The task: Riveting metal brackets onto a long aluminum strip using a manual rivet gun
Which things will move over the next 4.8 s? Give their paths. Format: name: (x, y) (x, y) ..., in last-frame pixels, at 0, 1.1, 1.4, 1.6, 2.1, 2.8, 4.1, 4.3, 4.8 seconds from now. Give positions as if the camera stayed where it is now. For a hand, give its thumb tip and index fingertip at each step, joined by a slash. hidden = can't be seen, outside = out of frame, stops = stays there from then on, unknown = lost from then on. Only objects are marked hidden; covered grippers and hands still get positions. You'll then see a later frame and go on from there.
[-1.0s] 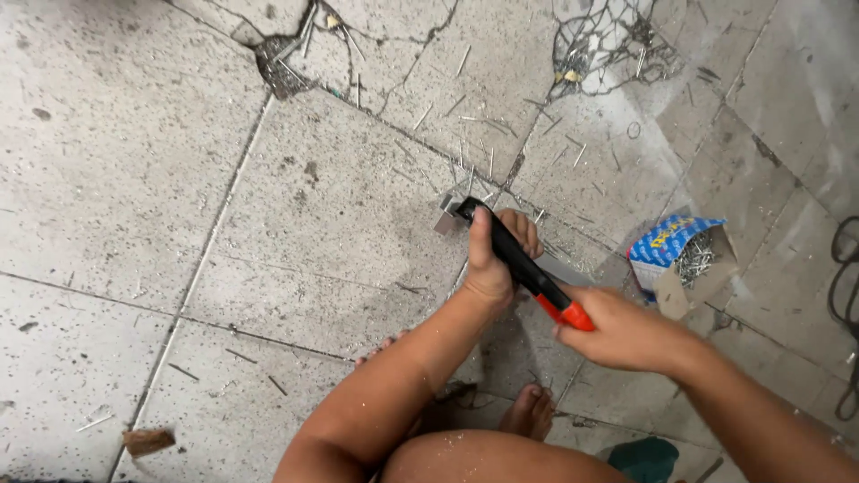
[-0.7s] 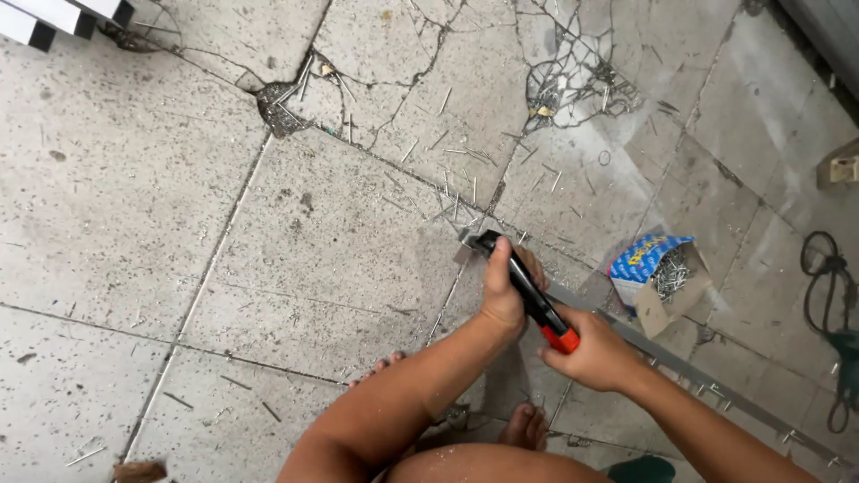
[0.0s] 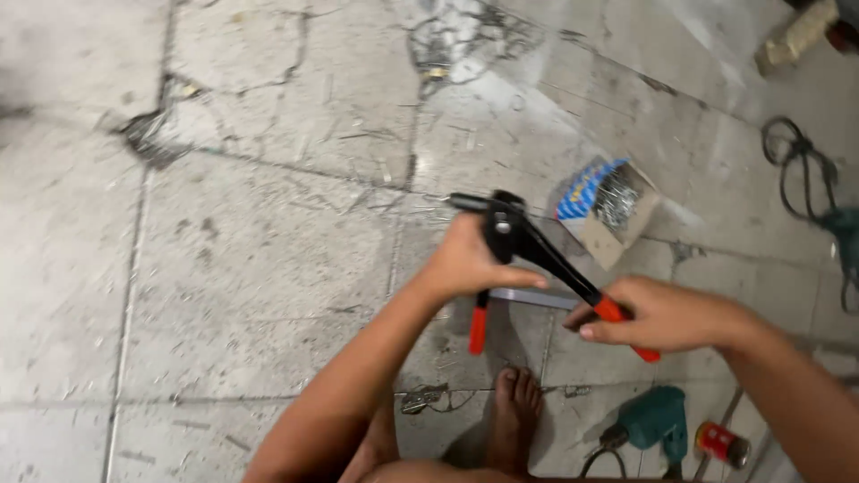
black rivet gun with orange-red grips: (517, 241) (513, 363) (521, 366) (503, 369) (519, 368) (523, 363) (531, 302) (513, 291) (520, 288)
small silver blind rivet: hidden hidden hidden (638, 187) (611, 225) (552, 310) (483, 266) (471, 255) hidden
left hand: (542, 282)/(524, 237) (509, 397)/(506, 359) (520, 399)/(517, 362) (502, 403)/(482, 363) (508, 397)/(496, 364) (504, 384)/(500, 349) (568, 284)/(539, 285) (543, 264)/(524, 277) (518, 251)/(534, 269)
right hand: (579, 334)/(562, 326) (636, 218)/(626, 225) (627, 184)/(624, 179) (638, 195)/(634, 183) (608, 272)/(616, 274) (556, 305)/(552, 298) (531, 365)/(530, 348) (522, 346)/(532, 339) (539, 329)/(558, 322)

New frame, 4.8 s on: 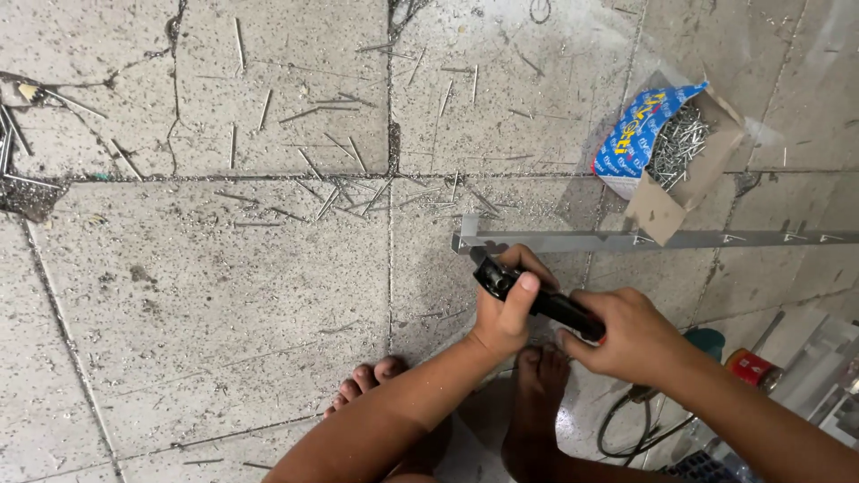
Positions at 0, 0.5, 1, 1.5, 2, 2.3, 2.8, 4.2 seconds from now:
black rivet gun with orange-red grips: (537, 298) (543, 294) (543, 291) (552, 294) (544, 292) (563, 305) (555, 293) (595, 346)
long aluminum strip with brackets: (667, 240) (667, 240) (667, 240) (667, 240) (667, 240) (667, 240) (667, 240) (647, 249)
left hand: (535, 271)/(554, 281) (551, 289)/(563, 291) (542, 283)/(565, 285) (545, 281)/(559, 286) (547, 288)/(564, 288) (550, 289)/(567, 290) (552, 276)/(573, 289) (555, 269)/(584, 251)
right hand: (559, 339)/(582, 329) (570, 335)/(577, 314) (561, 317)/(576, 313) (581, 368)/(570, 307) (567, 324)/(580, 318) (645, 378)/(606, 335) (576, 328)/(584, 310) (606, 389)/(593, 375)

